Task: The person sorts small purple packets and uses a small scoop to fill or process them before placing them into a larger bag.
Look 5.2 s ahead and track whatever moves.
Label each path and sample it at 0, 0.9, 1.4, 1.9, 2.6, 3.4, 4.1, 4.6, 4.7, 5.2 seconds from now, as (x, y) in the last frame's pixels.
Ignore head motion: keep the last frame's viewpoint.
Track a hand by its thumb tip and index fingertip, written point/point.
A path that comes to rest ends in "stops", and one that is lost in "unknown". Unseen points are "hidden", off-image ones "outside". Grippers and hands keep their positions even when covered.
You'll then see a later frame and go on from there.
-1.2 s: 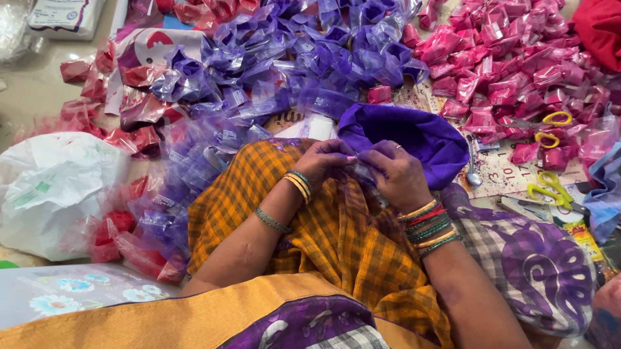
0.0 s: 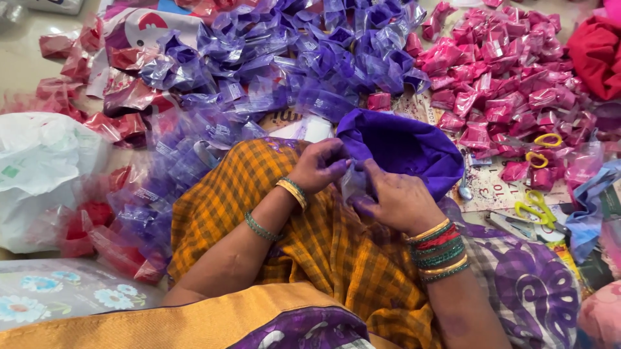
small clear plastic pouch: (354, 183) (367, 179) (363, 161) (350, 142) (352, 144) (354, 149) stops
small metal spoon: hidden hidden hidden (419, 178) (419, 166) (420, 152) (397, 145) (422, 145) (425, 158) (421, 163)
left hand: (349, 163)/(347, 158) (367, 209)/(383, 155) (361, 189)/(367, 148) (360, 170)/(354, 132) (357, 171)/(348, 129) (355, 176)/(351, 138) (358, 176)/(353, 134) stops
right hand: (360, 199)/(365, 167) (368, 206)/(356, 192) (416, 173)/(414, 160) (414, 180)/(430, 173) (431, 164)/(441, 164) (447, 154)/(437, 162) (427, 145)/(414, 155) (436, 146)/(435, 147) (438, 154)/(444, 155) (431, 159)/(430, 164)

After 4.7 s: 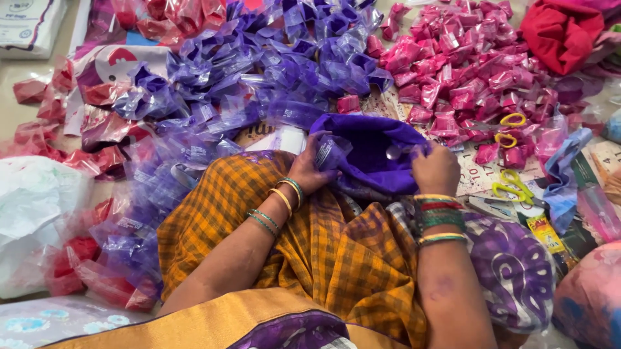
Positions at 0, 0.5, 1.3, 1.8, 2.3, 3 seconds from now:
small metal spoon: (403, 150) (401, 155) (400, 161) (377, 140) (385, 151) (394, 162)
right hand: (414, 144)/(421, 145) (410, 150)/(411, 156) (416, 160)/(409, 164) (413, 143)/(402, 152) (360, 166)/(362, 156) (413, 164)/(403, 166)

